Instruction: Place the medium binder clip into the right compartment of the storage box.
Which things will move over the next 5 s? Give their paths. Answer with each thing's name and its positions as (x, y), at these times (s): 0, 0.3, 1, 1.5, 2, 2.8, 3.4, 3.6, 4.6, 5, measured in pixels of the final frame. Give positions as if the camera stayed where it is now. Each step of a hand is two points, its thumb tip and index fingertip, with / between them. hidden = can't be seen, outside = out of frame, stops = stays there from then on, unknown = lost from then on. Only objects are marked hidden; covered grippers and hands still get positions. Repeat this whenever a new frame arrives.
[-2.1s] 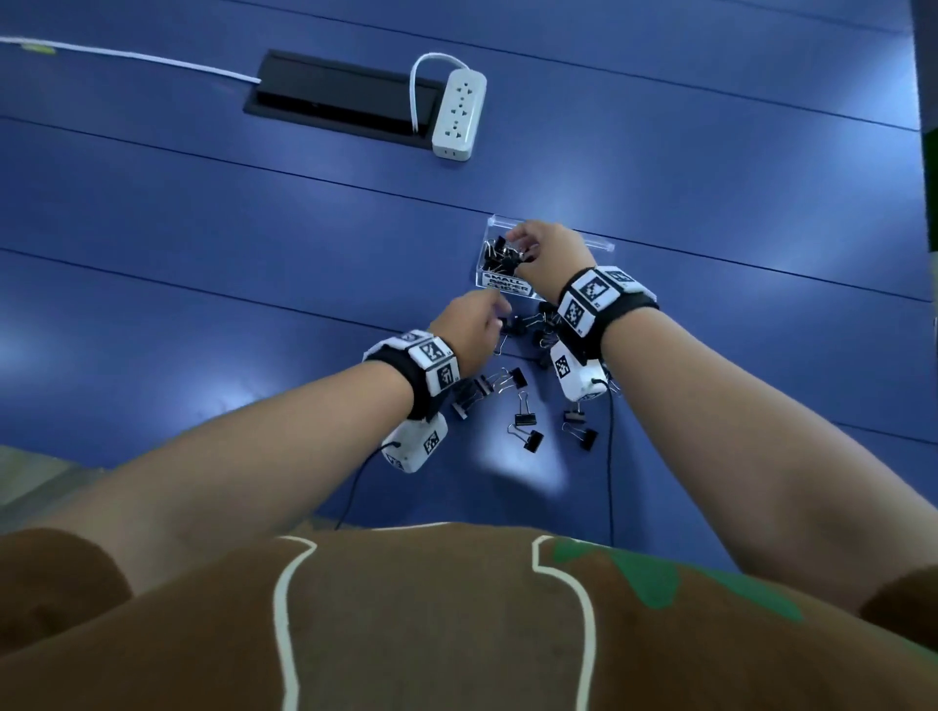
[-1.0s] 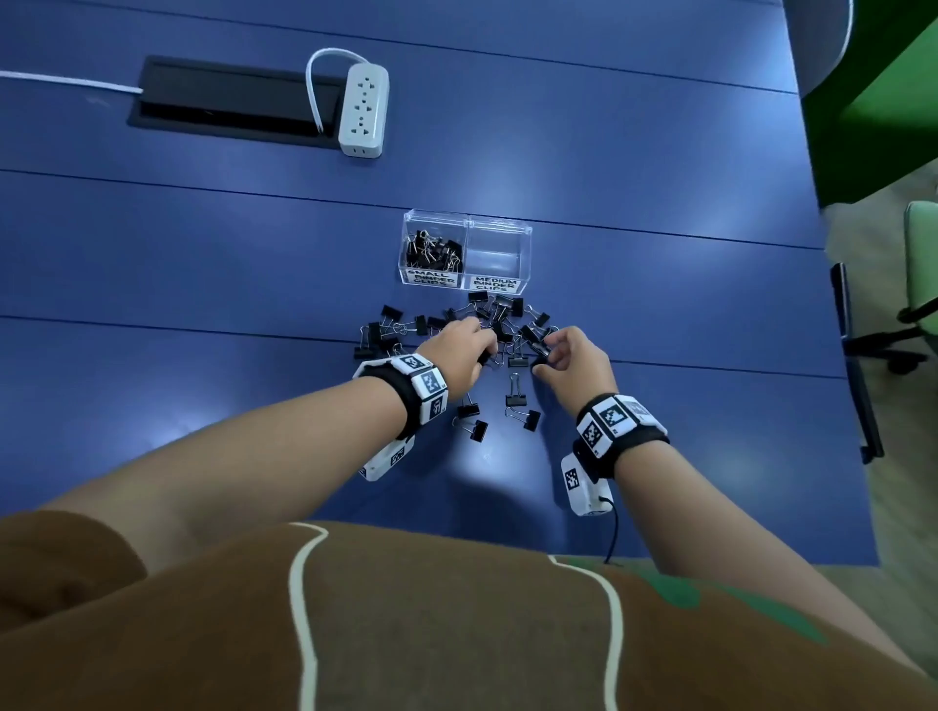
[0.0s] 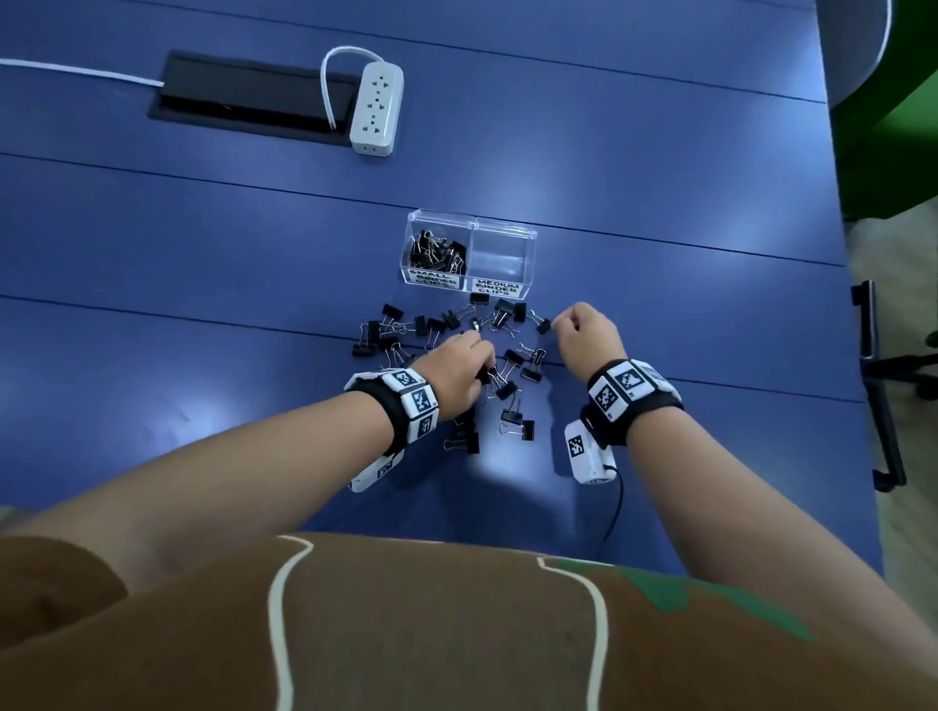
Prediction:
left hand: (475, 377)/(487, 363) (462, 339)/(467, 331) (469, 332)/(472, 323) (401, 259)/(410, 250) (438, 273)/(446, 263) (452, 354)/(458, 343) (456, 331)/(464, 325) (434, 268)/(441, 260) (381, 362)/(395, 333) (392, 395)/(391, 377)
right hand: (567, 320)/(558, 330) (534, 328)/(550, 325) (517, 277)/(516, 281) (458, 239)/(436, 236) (531, 341)/(521, 311) (517, 359)/(520, 362) (492, 359)/(502, 351) (494, 341)/(498, 337) (470, 342)/(453, 325) (457, 401)/(455, 372)

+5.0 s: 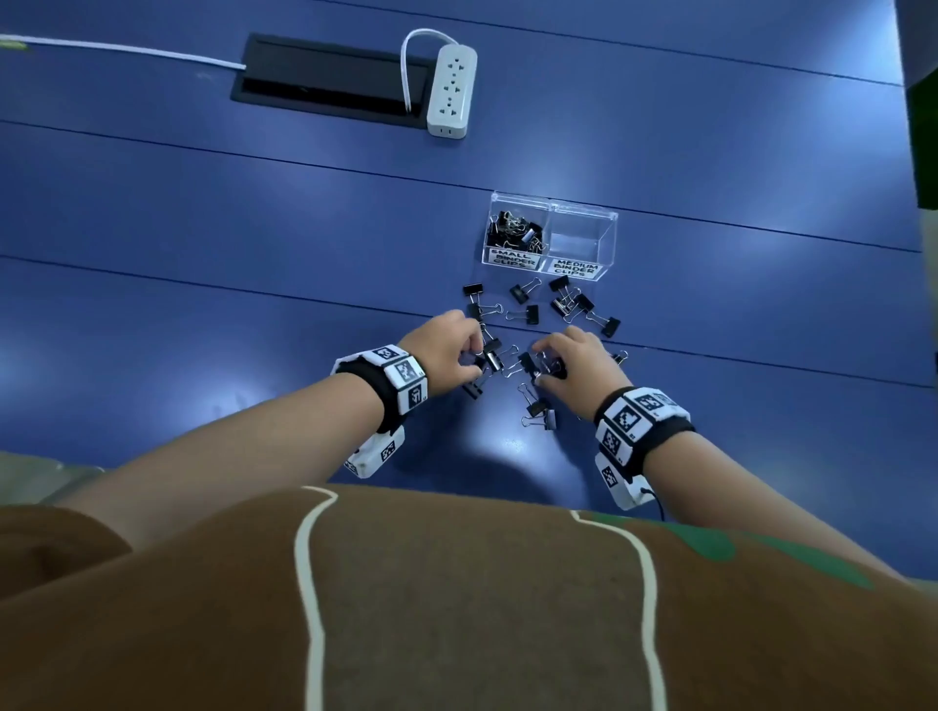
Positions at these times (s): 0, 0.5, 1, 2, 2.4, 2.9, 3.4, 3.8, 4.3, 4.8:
black binder clip: hidden hidden hidden hidden hidden hidden (515, 324) (513, 320) (584, 229) (576, 242)
left hand: (476, 371)/(474, 353) (499, 369)/(502, 352) (550, 376)/(546, 355) (572, 368)/(558, 352) (559, 366)/(553, 351) (549, 345)/(544, 342) (511, 325)/(510, 332) (512, 317)/(508, 320) (583, 229)/(581, 230) (546, 305)/(551, 295)
right hand: (538, 379)/(535, 350) (616, 384)/(612, 368) (583, 409)/(591, 399) (682, 350)/(676, 335) (629, 347)/(638, 336) (652, 340)/(645, 350) (587, 339)/(594, 337) (550, 227)/(541, 224) (602, 385)/(610, 353) (587, 373)/(592, 365)

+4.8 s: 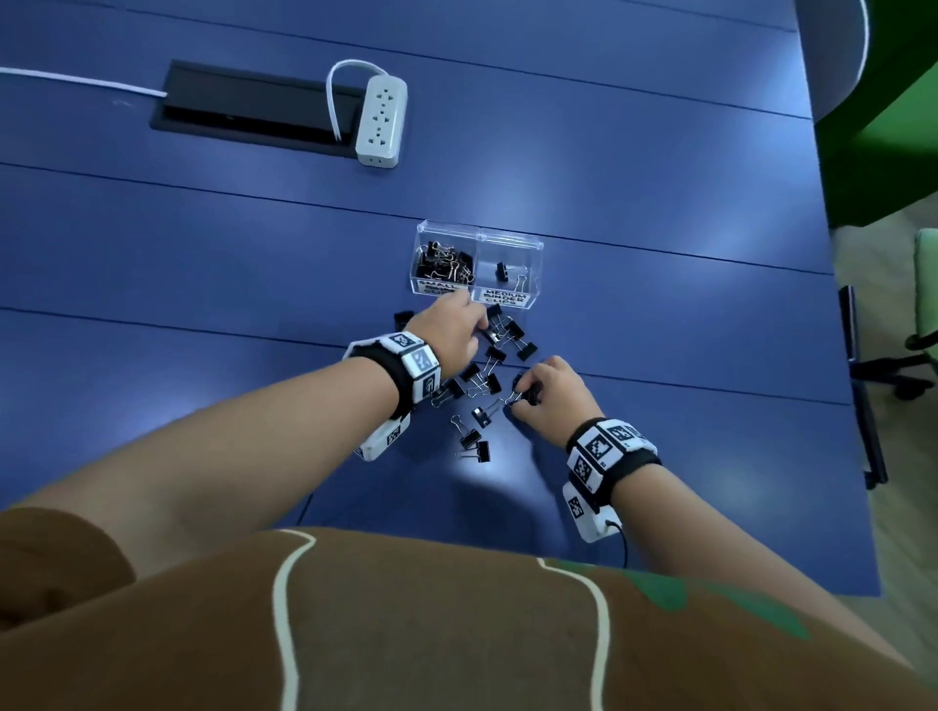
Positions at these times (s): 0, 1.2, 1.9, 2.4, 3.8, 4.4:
black binder clip: hidden (517, 381) (519, 388) (547, 305) hidden hidden
left hand: (474, 335)/(480, 325) (444, 337)/(443, 327) (507, 265)/(507, 259) (493, 352)/(499, 342) (443, 366)/(451, 364) (482, 278)/(499, 270)
right hand: (517, 402)/(522, 393) (524, 299)/(522, 301) (528, 401)/(510, 379) (548, 317)/(552, 314) (497, 357)/(492, 355) (532, 268)/(526, 256)

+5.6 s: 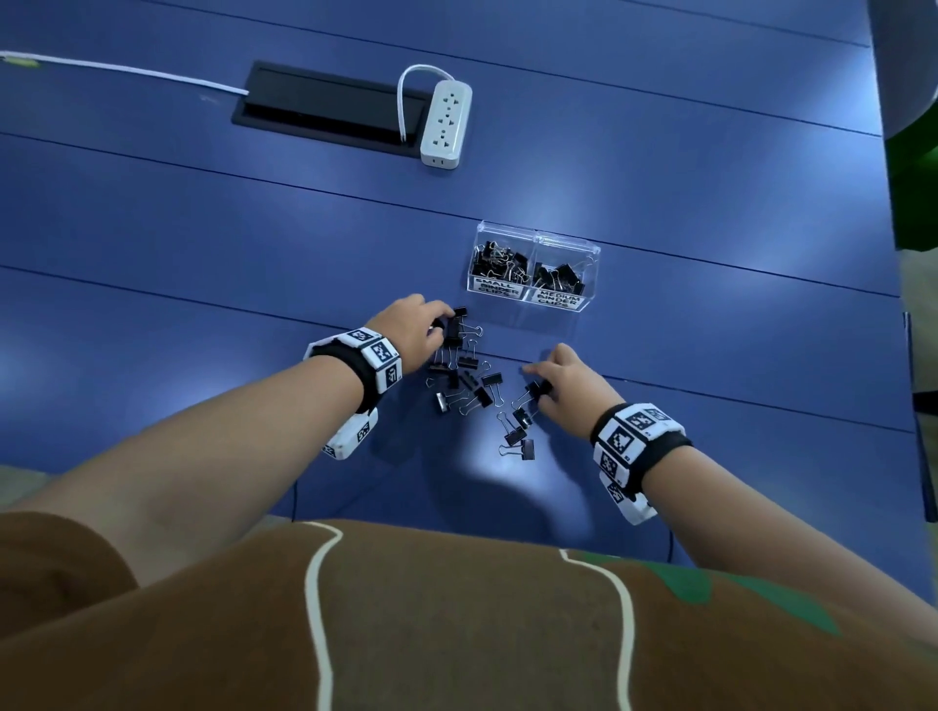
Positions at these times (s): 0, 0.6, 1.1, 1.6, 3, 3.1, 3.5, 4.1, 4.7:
black binder clip: (526, 450) (526, 450) (526, 450) (526, 450) (542, 424) (548, 417) hidden hidden hidden
black binder clip: (514, 437) (514, 437) (514, 437) (514, 437) (514, 437) (530, 407) (535, 401) (513, 378) (547, 321)
black binder clip: (522, 418) (522, 418) (522, 418) (544, 396) hidden hidden hidden hidden hidden
black binder clip: (539, 388) (570, 311) hidden hidden hidden hidden hidden hidden hidden
left hand: (439, 326)/(449, 312) (460, 334)/(464, 316) (453, 336)/(452, 330) (554, 281)/(550, 272) (482, 402)/(480, 376) (481, 396)/(479, 375) (499, 396)/(492, 371) (426, 326)/(436, 335) (455, 357)/(433, 346)
right hand: (545, 392)/(526, 368) (559, 319)/(573, 309) (536, 333)/(532, 319) (532, 406)/(544, 392) (535, 433)/(538, 411) (538, 425)/(546, 404) (529, 409)/(537, 391) (506, 384)/(508, 350) (535, 324)/(538, 317)

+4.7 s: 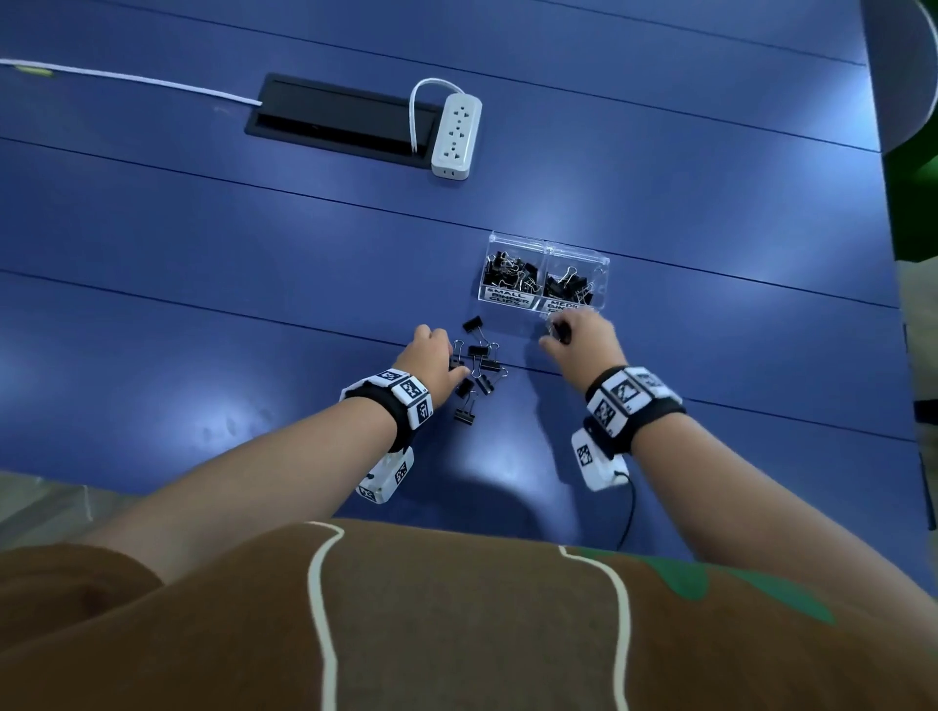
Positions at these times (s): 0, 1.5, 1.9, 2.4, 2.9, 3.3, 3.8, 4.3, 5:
black binder clip: (472, 324) (472, 324) (472, 324) (472, 324) (472, 324) (472, 324) (472, 324) (472, 324) (518, 358)
black binder clip: hidden (521, 392) (521, 392) (521, 392) (543, 316) (573, 279) hidden hidden hidden
black binder clip: (478, 352) (478, 352) (478, 352) (478, 352) (478, 352) (478, 352) (505, 349) (634, 276) hidden
left hand: (466, 366)/(444, 354) (584, 282)/(584, 267) (490, 320)/(505, 316) (474, 430)/(469, 400) (468, 414)/(472, 398) (450, 370)/(453, 352) (506, 283)/(505, 272) (560, 287)/(559, 284) (474, 402)/(471, 375)
right hand: (546, 333)/(549, 327) (602, 313)/(598, 306) (583, 284)/(572, 283) (540, 352)/(532, 345) (531, 313)/(533, 309) (571, 282)/(569, 275) (514, 368)/(512, 367) (629, 279)/(627, 276) (516, 369)/(512, 350)

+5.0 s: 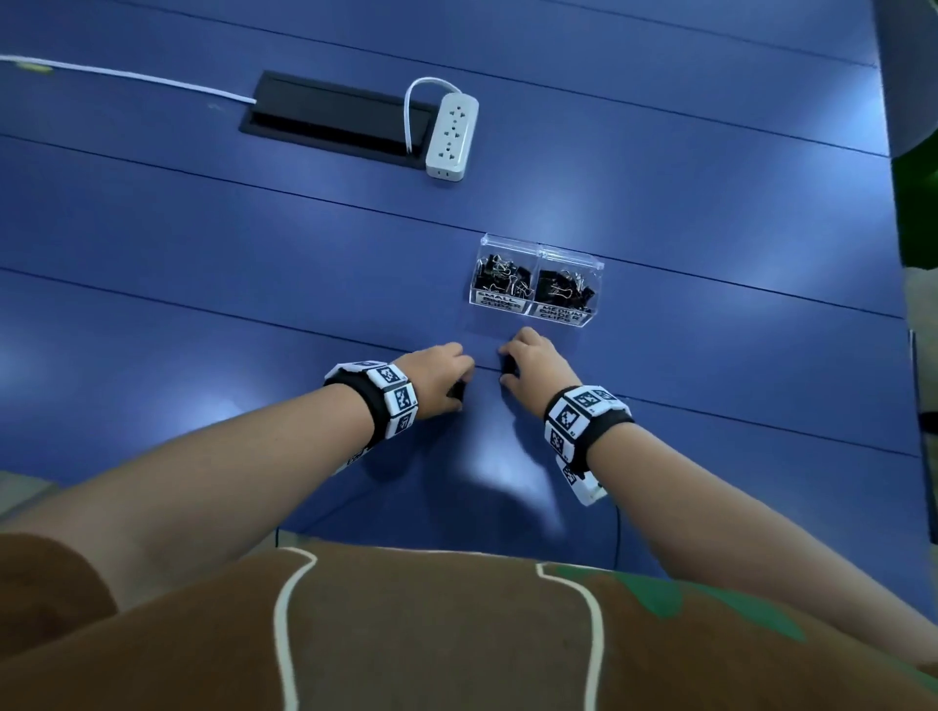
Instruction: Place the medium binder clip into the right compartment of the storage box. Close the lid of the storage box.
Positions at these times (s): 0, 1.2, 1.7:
black binder clip: (509, 364) (589, 285) hidden
left hand: (462, 408)/(460, 381) (550, 284)/(555, 286) (493, 218)/(496, 227)
right hand: (506, 375)/(503, 355) (595, 287)/(588, 282) (611, 242)/(592, 261)

